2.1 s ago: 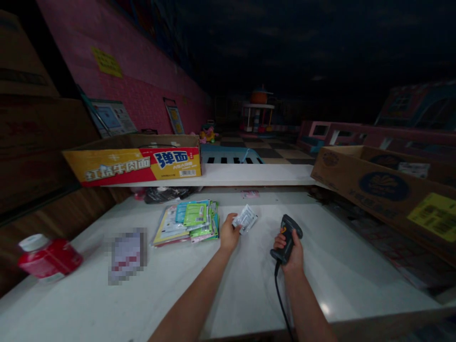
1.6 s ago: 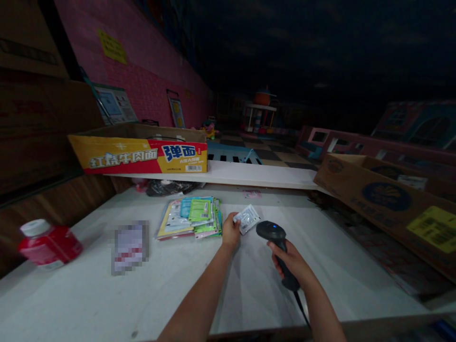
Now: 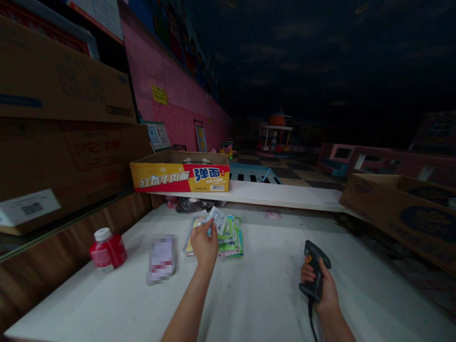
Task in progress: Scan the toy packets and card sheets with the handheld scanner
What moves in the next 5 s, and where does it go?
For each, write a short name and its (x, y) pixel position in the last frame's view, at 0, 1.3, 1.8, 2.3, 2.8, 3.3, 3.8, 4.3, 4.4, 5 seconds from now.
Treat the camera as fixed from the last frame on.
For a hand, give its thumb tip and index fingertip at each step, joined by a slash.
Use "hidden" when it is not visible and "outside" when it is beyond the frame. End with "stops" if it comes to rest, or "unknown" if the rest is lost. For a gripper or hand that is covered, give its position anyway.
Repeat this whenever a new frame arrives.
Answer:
black handheld barcode scanner: (316, 269) (316, 265) (315, 264) (314, 264) (311, 282) (311, 276) (318, 270) (315, 267) (318, 266) (319, 268)
pink toy packet: (273, 215) (273, 215) (266, 230) (269, 243) (264, 238) (264, 239) (261, 237) (216, 223) stops
left hand: (214, 226)/(215, 221) (274, 224)/(273, 217) (270, 245)/(267, 245) (267, 252)/(257, 240) (262, 244)/(262, 244) (261, 244)/(261, 245) (254, 241)/(255, 242) (210, 224)/(205, 223) (210, 226)/(205, 223) (221, 230)/(209, 223)
right hand: (316, 260)/(310, 260) (319, 254)/(311, 256) (319, 254)/(310, 255) (317, 251)/(309, 254) (303, 267)/(297, 274) (307, 258)/(301, 267) (320, 258)/(313, 260) stops

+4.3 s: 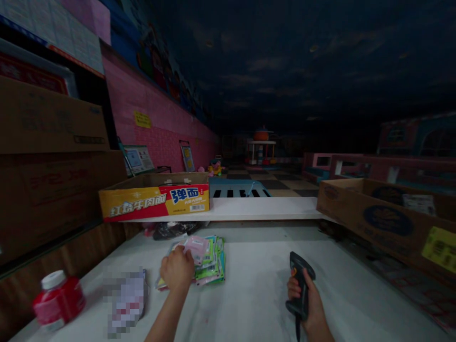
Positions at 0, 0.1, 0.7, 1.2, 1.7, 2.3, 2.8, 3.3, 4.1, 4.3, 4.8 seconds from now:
black handheld barcode scanner: (300, 283) (303, 281) (303, 284) (303, 284) (284, 293) (293, 288) (309, 282) (309, 280) (311, 283) stops
pink toy packet: (196, 248) (198, 248) (199, 249) (205, 245) (240, 262) (241, 262) (250, 265) (254, 254) (269, 247) stops
left hand: (188, 251)/(184, 249) (188, 253)/(184, 250) (200, 255)/(188, 249) (206, 249)/(203, 248) (237, 266)/(236, 262) (238, 265)/(238, 260) (250, 274)/(250, 269) (262, 273)/(259, 263) (233, 255)/(234, 247) (194, 253)/(187, 249) (191, 255)/(185, 249)
right hand: (303, 269)/(296, 273) (303, 269)/(297, 273) (303, 272)/(298, 275) (303, 271)/(299, 275) (277, 282)/(276, 291) (287, 272)/(283, 283) (308, 268)/(303, 273) (309, 267)/(303, 272) (309, 274)/(305, 274) stops

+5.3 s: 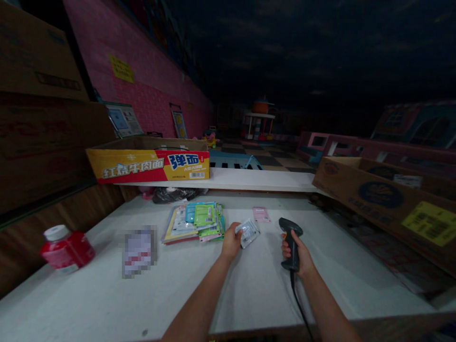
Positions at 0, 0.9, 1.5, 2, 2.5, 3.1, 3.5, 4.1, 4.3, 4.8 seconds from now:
black handheld barcode scanner: (291, 240) (288, 259) (296, 239) (300, 238) (300, 236) (300, 237) (301, 241) (301, 241) (301, 239) (286, 254)
white toy packet: (247, 233) (248, 231) (247, 229) (250, 218) (249, 209) (256, 208) (260, 211) stops
green toy packet: (205, 215) (205, 215) (205, 215) (205, 215) (205, 215) (205, 215) (205, 215) (205, 210) (228, 214) (241, 228)
left hand: (242, 230)/(243, 227) (241, 229)/(242, 226) (240, 229)/(242, 222) (249, 224)/(247, 213) (259, 225)/(258, 217) (273, 225)/(269, 215) (232, 216)/(228, 212) (208, 215)/(197, 211) (224, 216)/(219, 211) (236, 233)/(236, 233)
right hand: (290, 230)/(285, 237) (282, 254)/(283, 261) (294, 228)/(288, 236) (302, 228)/(296, 232) (301, 227)/(295, 231) (302, 228)/(297, 232) (302, 234)/(297, 234) (301, 234)/(297, 235) (301, 231)/(297, 235) (281, 244)/(277, 249)

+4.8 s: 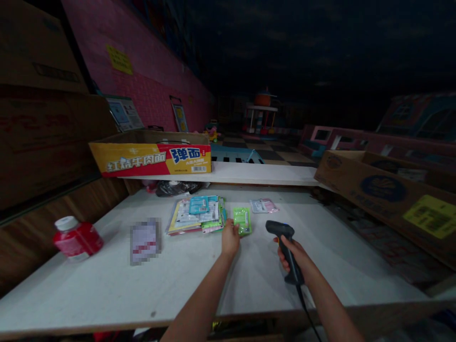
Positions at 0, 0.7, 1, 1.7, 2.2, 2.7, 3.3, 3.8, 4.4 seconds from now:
black handheld barcode scanner: (286, 245) (287, 244) (297, 229) (298, 228) (298, 227) (298, 227) (299, 231) stops
green toy packet: (242, 220) (242, 221) (242, 221) (245, 203) (244, 205) (251, 203) stops
blue toy packet: (199, 205) (199, 205) (199, 205) (199, 205) (199, 205) (199, 205) (199, 205) (202, 204) (220, 217)
left hand: (237, 226)/(237, 226) (238, 225)/(238, 225) (239, 223)/(237, 224) (243, 206)/(242, 204) (260, 218)/(260, 210) (266, 216)/(265, 209) (240, 208)/(238, 202) (206, 209)/(190, 202) (215, 218)/(215, 215)
right hand: (281, 236)/(277, 241) (283, 232)/(279, 239) (297, 219)/(292, 223) (299, 219)/(294, 221) (298, 219)/(294, 221) (298, 219)/(295, 221) (298, 225)/(294, 224) (298, 226)/(295, 225) (294, 223)/(290, 226)

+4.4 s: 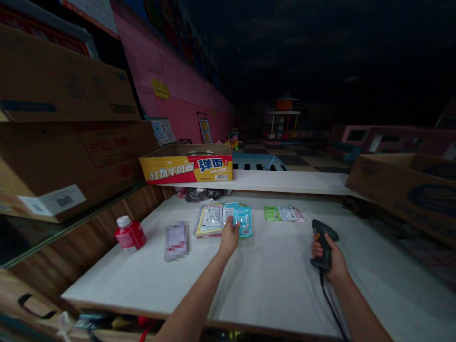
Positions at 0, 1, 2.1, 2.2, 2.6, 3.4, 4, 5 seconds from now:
black handheld barcode scanner: (323, 243) (314, 250) (327, 241) (329, 243) (330, 246) (332, 248) (328, 246) (303, 256)
blue toy packet: (242, 222) (247, 232) (271, 209) stops
white toy packet: (212, 216) (212, 216) (212, 216) (212, 216) (212, 216) (212, 214) (258, 243) (257, 245)
left hand: (237, 223)/(237, 220) (244, 234)/(245, 231) (268, 212)/(268, 212) (268, 213)/(268, 214) (257, 210)/(258, 206) (209, 218)/(201, 215) (252, 237)/(252, 241) (252, 236)/(254, 239)
right hand: (321, 234)/(317, 237) (309, 240)/(305, 247) (329, 233)/(325, 236) (329, 235)/(325, 237) (329, 239)/(325, 238) (330, 242)/(326, 242) (325, 237)/(321, 241) (294, 249)/(296, 257)

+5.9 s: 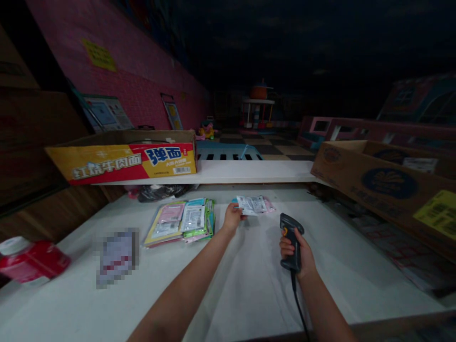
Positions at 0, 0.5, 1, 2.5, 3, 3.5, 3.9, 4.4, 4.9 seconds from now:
black handheld barcode scanner: (291, 239) (290, 238) (289, 238) (281, 250) (262, 286) (283, 249) (292, 241) stops
white toy packet: (193, 218) (193, 218) (193, 218) (208, 243) (210, 243) (213, 245) (224, 236) (262, 200) (259, 202)
left hand: (243, 207)/(242, 206) (246, 205)/(246, 202) (255, 218)/(255, 209) (204, 245)/(204, 237) (204, 246)/(205, 238) (205, 244)/(204, 234) (217, 234)/(216, 234) (265, 203)/(263, 197) (262, 211)/(260, 209)
right hand: (293, 230)/(287, 234) (291, 228)/(284, 233) (290, 229)/(285, 233) (275, 240)/(274, 246) (250, 293)/(259, 295) (280, 240)/(274, 246) (293, 232)/(287, 234) (290, 228)/(284, 233) (289, 228)/(285, 234)

